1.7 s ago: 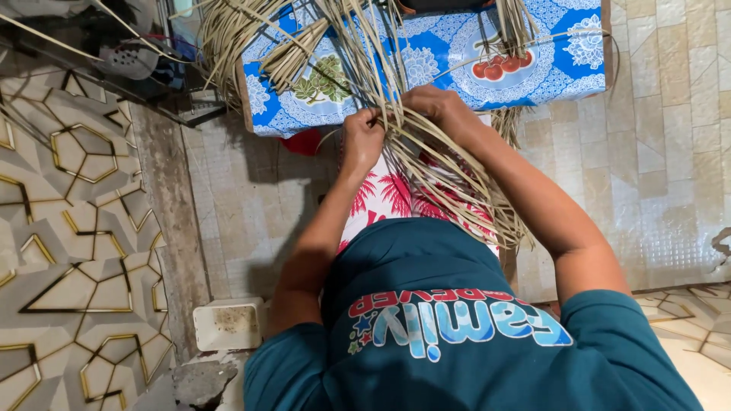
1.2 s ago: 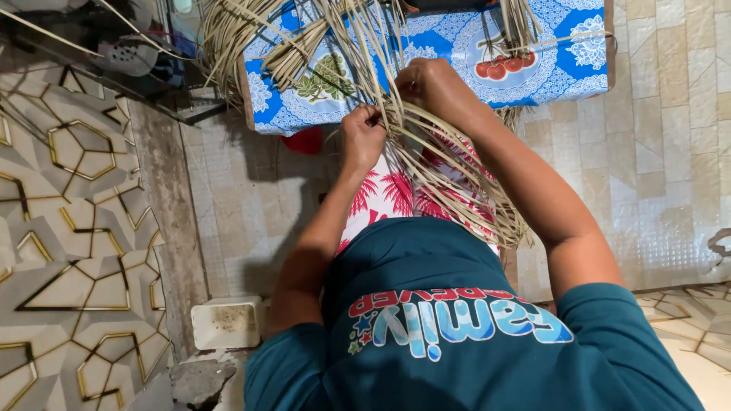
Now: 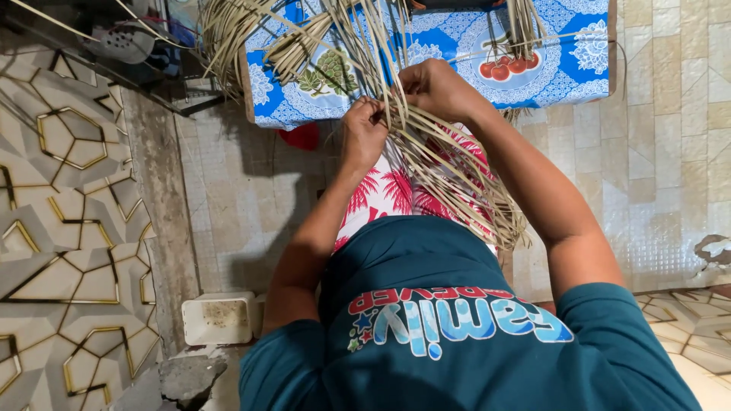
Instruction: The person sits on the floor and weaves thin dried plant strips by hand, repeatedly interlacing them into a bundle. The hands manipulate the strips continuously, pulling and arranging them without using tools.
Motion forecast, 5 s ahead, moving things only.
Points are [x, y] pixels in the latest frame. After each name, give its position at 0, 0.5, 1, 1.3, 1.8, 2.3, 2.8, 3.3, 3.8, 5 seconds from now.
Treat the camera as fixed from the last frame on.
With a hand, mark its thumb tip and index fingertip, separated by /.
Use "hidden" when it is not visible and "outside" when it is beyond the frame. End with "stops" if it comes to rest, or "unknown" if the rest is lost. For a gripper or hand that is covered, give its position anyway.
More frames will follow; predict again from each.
partly woven bunch of dried strips: [397, 119] [399, 119] [402, 118] [404, 119] [400, 115] [399, 110] [405, 115] [411, 112] [406, 114] [397, 108]
left hand: [392, 110]/[395, 114] [390, 110]/[392, 116] [395, 118]/[399, 102] [387, 116]/[389, 112] [385, 112]/[390, 111] [408, 116]/[389, 97] [383, 93]/[386, 89] [398, 88]/[389, 94] [392, 79]/[385, 86] [382, 77]/[382, 83]
right hand: [397, 103]/[395, 107] [398, 102]/[408, 104] [392, 108]/[398, 107] [394, 110]/[405, 109] [397, 116]/[397, 109] [389, 121]/[399, 106] [443, 151]/[446, 116] [386, 126]/[396, 105] [424, 116]/[412, 89] outside/[726, 274]

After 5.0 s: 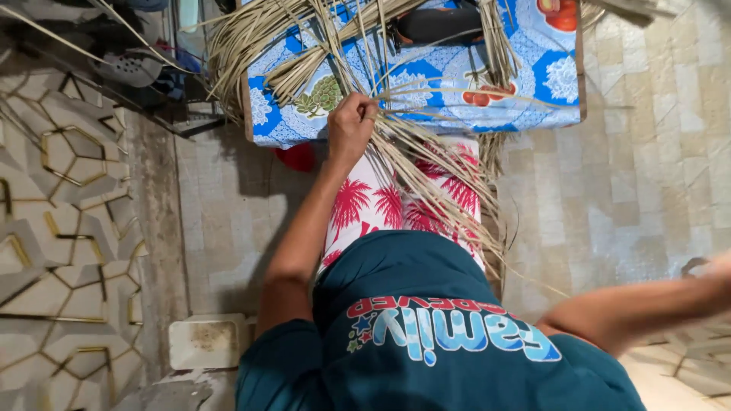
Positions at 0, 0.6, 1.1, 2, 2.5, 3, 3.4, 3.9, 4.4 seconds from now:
partly woven bunch of dried strips: [383, 128] [390, 125] [388, 126] [387, 130] [389, 129] [398, 142] stops
left hand: [372, 103]/[372, 109] [370, 102]/[368, 110] [252, 24]/[256, 26] [354, 119]/[353, 131] [350, 113]/[350, 125] [321, 112]/[326, 112] [390, 121]/[393, 125] [408, 129]/[410, 133] [444, 105]/[455, 93]
right hand: [703, 284]/[675, 271] [384, 137]/[386, 127] [388, 141]/[389, 132] [382, 151]/[395, 120] [393, 174]/[400, 131] [516, 85]/[515, 89] [474, 66]/[481, 65] [518, 78]/[517, 67] [496, 85]/[494, 87]

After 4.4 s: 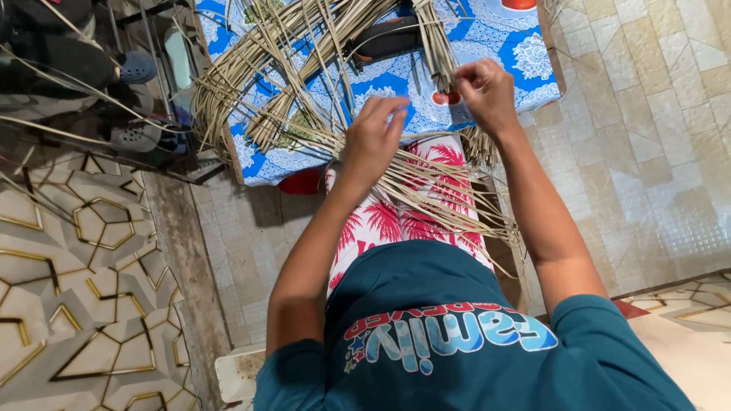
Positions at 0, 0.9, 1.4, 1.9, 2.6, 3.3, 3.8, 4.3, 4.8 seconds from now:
small tied bundle of dried strips: [435, 46] [432, 56] [429, 63] stops
single dried plant strip: hidden hidden hidden [491, 161] [495, 213] [403, 198] [437, 166] [392, 159] [354, 153]
left hand: [403, 114]/[410, 99] [409, 59]/[438, 33] [434, 134]/[480, 114] [448, 195]/[452, 191] [234, 155]/[240, 149] [394, 211]/[397, 195] [372, 215]/[380, 208] [322, 158]/[326, 156] [331, 160]/[331, 156]

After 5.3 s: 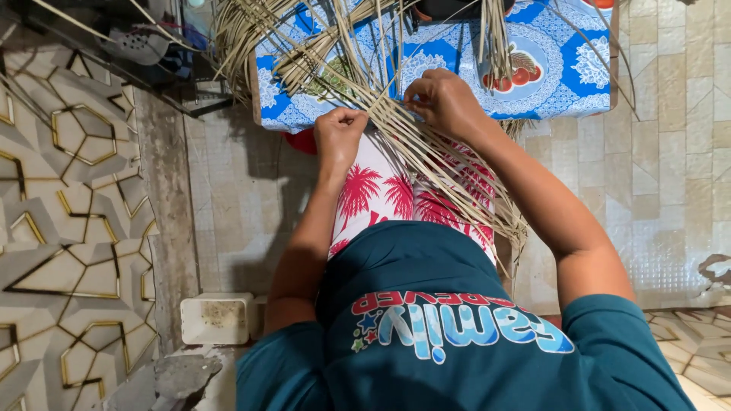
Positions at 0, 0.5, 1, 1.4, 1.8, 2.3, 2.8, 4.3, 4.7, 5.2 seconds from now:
left hand: [365, 115]/[368, 119] [365, 116]/[370, 117] [366, 118]/[370, 114] [367, 118]/[372, 115] [369, 117]/[370, 124] [370, 117]/[373, 118] [367, 120]/[372, 119] [379, 115]/[390, 122] [378, 115]/[382, 121] [379, 120]/[380, 122]
right hand: [407, 106]/[408, 104] [387, 113]/[381, 100] [375, 126]/[367, 115] [374, 128]/[367, 114] [368, 115]/[365, 108] [384, 105]/[372, 109] [383, 97]/[371, 105] [388, 128]/[395, 122] [391, 118]/[387, 110] [379, 112]/[376, 110]

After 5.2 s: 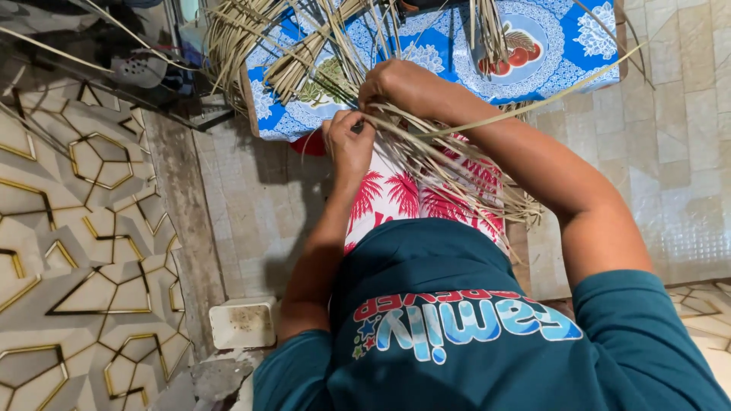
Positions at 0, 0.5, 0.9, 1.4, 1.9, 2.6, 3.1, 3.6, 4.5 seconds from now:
left hand: [368, 119]/[370, 121] [368, 118]/[373, 123] [372, 120]/[380, 114] [373, 116]/[380, 111] [374, 121]/[381, 124] [373, 117]/[381, 109] [375, 122]/[373, 134] [379, 121]/[386, 114] [385, 117]/[385, 113]
right hand: [366, 112]/[363, 111] [373, 110]/[366, 109] [381, 125]/[380, 116] [378, 117]/[378, 113] [375, 108]/[368, 102] [387, 114]/[387, 116] [376, 104]/[384, 110] [380, 103]/[378, 107] [375, 101]/[382, 103]

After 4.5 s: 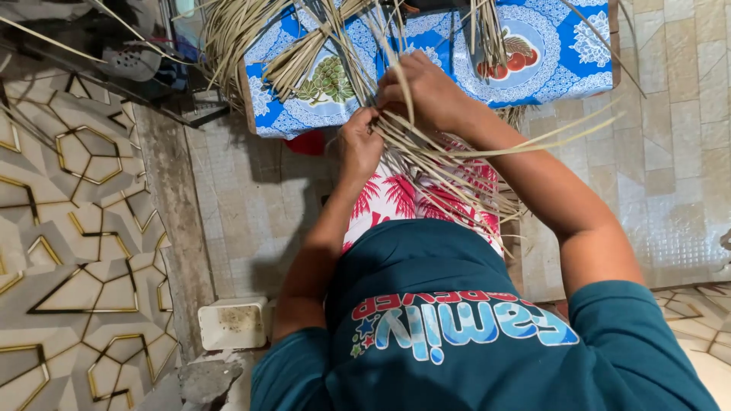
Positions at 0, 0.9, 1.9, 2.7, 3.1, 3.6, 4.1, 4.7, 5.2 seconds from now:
partly woven bunch of dried strips: [392, 126] [386, 127] [398, 124] [390, 113] [395, 114] [385, 107] [381, 107] [372, 102] [365, 98]
left hand: [386, 121]/[387, 117] [381, 113]/[382, 107] [380, 105]/[384, 100] [385, 103]/[386, 97] [383, 105]/[389, 95] [270, 28]/[287, 24] [366, 105]/[361, 108] [358, 105]/[356, 110] [357, 104]/[355, 109]
right hand: [378, 105]/[385, 107] [394, 127]/[389, 122] [583, 224]/[552, 237] [382, 167]/[369, 145] [388, 143]/[410, 81] [422, 129]/[406, 99] [413, 134]/[409, 108] [377, 124]/[378, 112] [371, 109]/[374, 107]

